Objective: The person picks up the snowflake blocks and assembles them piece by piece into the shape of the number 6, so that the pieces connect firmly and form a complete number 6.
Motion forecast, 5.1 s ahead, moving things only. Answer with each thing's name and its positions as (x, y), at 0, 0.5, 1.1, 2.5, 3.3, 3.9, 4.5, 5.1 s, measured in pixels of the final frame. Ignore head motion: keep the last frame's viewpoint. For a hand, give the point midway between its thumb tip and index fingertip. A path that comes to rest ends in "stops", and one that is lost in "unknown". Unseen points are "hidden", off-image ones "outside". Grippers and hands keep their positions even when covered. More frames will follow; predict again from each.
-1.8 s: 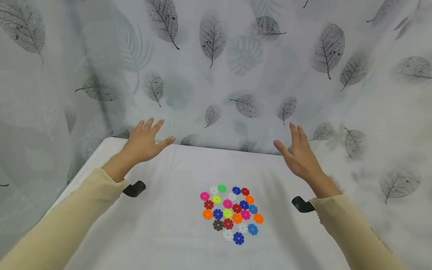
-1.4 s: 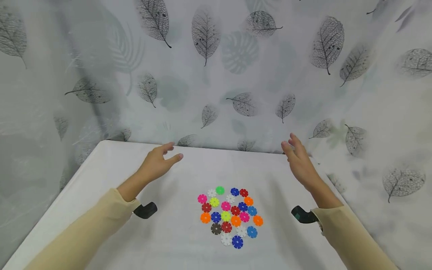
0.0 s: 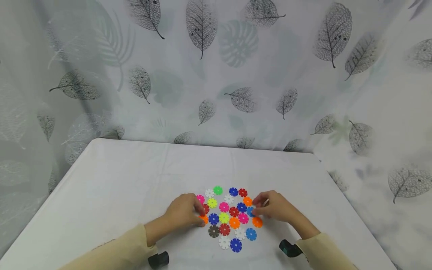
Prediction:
orange snowflake block: (204, 220) (203, 219) (201, 219) (209, 206) (210, 205) (212, 206) (204, 214) (206, 214)
light blue snowflake block: (250, 211) (249, 211) (245, 209) (223, 204) (218, 202) (217, 203) (214, 208) (211, 204)
left hand: (206, 221) (205, 222) (204, 220) (210, 207) (212, 203) (214, 205) stops
right hand: (254, 209) (252, 213) (247, 211) (224, 203) (220, 201) (220, 202) (217, 206) (227, 195)

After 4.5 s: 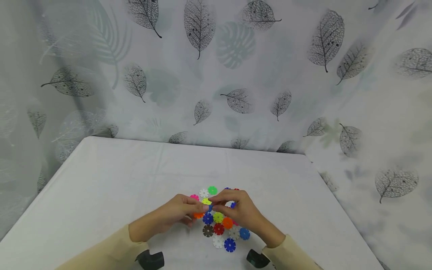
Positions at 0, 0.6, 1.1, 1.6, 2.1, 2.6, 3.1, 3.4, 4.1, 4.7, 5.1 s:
light blue snowflake block: (210, 207) (207, 203) (201, 198) (200, 196) (200, 195) (201, 195) (204, 199) (206, 201) (206, 202) (207, 205) hidden
orange snowflake block: (251, 222) (251, 222) (251, 222) (251, 222) (250, 221) (247, 218) (229, 201) (222, 199) (214, 197) (212, 200) (211, 202)
left hand: (210, 210) (208, 207) (204, 201) (203, 199) (202, 198) (203, 198) (206, 201) (207, 203) (208, 205) (210, 209) (211, 209)
right hand: (212, 206) (222, 194) (250, 182) (253, 200) (251, 222) (247, 218) (232, 201) (225, 197) (217, 194) (214, 197) (213, 199)

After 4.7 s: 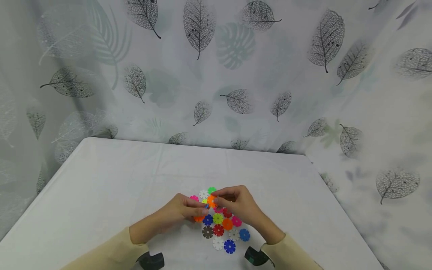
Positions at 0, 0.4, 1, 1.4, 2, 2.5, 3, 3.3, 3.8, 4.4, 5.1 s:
orange snowflake block: (212, 201) (210, 203) (207, 206) (203, 200) (200, 195) (199, 195) (199, 196) (200, 197) (202, 199) (206, 202) (209, 205)
pink snowflake block: (236, 221) (236, 221) (236, 221) (236, 221) (236, 221) (236, 221) (236, 221) (236, 220) (231, 208) (219, 199) (217, 201)
left hand: (209, 210) (210, 210) (209, 211) (205, 203) (202, 196) (202, 196) (201, 196) (202, 197) (204, 199) (207, 204) (209, 205)
right hand: (214, 198) (212, 200) (211, 202) (225, 188) (245, 184) (243, 205) (238, 221) (237, 221) (233, 209) (222, 200) (221, 201)

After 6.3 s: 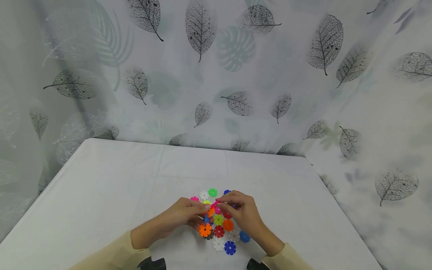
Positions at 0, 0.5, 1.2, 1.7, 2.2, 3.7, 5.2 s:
orange snowflake block: (205, 229) (194, 234) (201, 233) (199, 225) (201, 224) (207, 232) (204, 234)
light blue snowflake block: (207, 221) (199, 224) (201, 223) (197, 216) (199, 215) (204, 223) (203, 225)
orange snowflake block: (211, 212) (206, 218) (202, 215) (198, 208) (198, 208) (203, 214) (203, 217)
pink snowflake block: (215, 206) (212, 212) (209, 206) (204, 199) (203, 198) (208, 203) (206, 205)
orange snowflake block: (242, 204) (242, 204) (242, 204) (242, 204) (241, 204) (222, 199) (213, 201)
left hand: (213, 211) (211, 215) (210, 210) (206, 202) (206, 200) (210, 207) (212, 207)
right hand: (219, 203) (216, 211) (243, 182) (256, 179) (247, 201) (225, 198) (216, 201)

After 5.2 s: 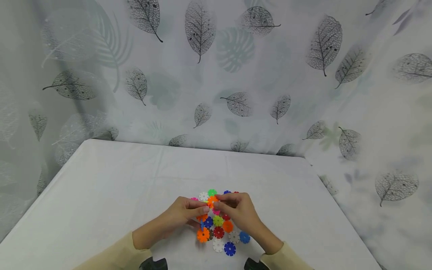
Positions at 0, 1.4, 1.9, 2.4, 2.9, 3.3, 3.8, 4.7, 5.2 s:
orange snowflake block: (203, 235) (208, 238) (208, 238) (209, 238) (209, 239) (209, 239) (211, 240) (210, 241) (208, 244)
light blue snowflake block: (203, 226) (205, 229) (205, 229) (205, 229) (205, 230) (206, 230) (207, 231) (207, 233) (205, 235)
orange snowflake block: (203, 218) (201, 220) (201, 220) (201, 220) (201, 221) (202, 221) (203, 223) (203, 224) (202, 227)
pink snowflake block: (206, 205) (200, 203) (197, 203) (197, 204) (197, 204) (198, 205) (206, 214) (207, 215) (206, 219)
orange snowflake block: (213, 202) (208, 203) (207, 202) (208, 202) (207, 203) (208, 204) (209, 206) (210, 208) (211, 210)
dark blue snowflake block: (234, 211) (234, 211) (234, 211) (234, 211) (233, 209) (228, 205) (222, 203) (218, 204) (216, 206)
right hand: (216, 202) (241, 183) (243, 191) (237, 207) (235, 211) (232, 203) (225, 202) (222, 203) (220, 206)

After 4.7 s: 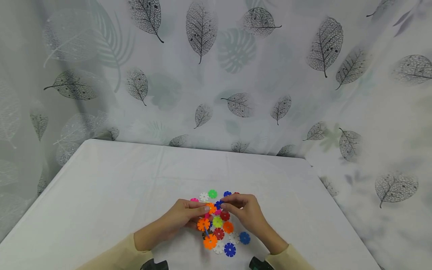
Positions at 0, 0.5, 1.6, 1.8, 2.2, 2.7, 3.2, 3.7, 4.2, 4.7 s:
orange snowflake block: (211, 241) (208, 245) (202, 254) (203, 253) (205, 251) (209, 250) (213, 249) stops
light blue snowflake block: (207, 233) (205, 236) (199, 244) (199, 244) (201, 241) (204, 242) (207, 240) stops
orange snowflake block: (203, 224) (203, 228) (196, 234) (196, 233) (196, 232) (199, 233) stops
pink snowflake block: (207, 216) (207, 219) (200, 224) (199, 223) (198, 222) (200, 224) (201, 222) (202, 223) stops
orange snowflake block: (211, 208) (211, 211) (204, 218) (203, 217) (201, 216) (201, 216) (202, 215) (203, 214) (203, 216) (204, 219)
dark blue snowflake block: (219, 205) (217, 207) (213, 208) (212, 208) (210, 206) (209, 207) (209, 205) (209, 205) (209, 207) (210, 209)
red snowflake block: (236, 194) (236, 194) (236, 194) (236, 194) (236, 194) (236, 194) (236, 195) (236, 199) (237, 201) (223, 206)
left hand: (212, 209) (212, 212) (214, 217) (214, 216) (211, 213) (212, 212) (212, 210) (211, 210) (212, 212) (213, 214)
right hand: (222, 204) (221, 207) (227, 195) (235, 186) (248, 181) (243, 193) (239, 197) (239, 200) (239, 200) (225, 203)

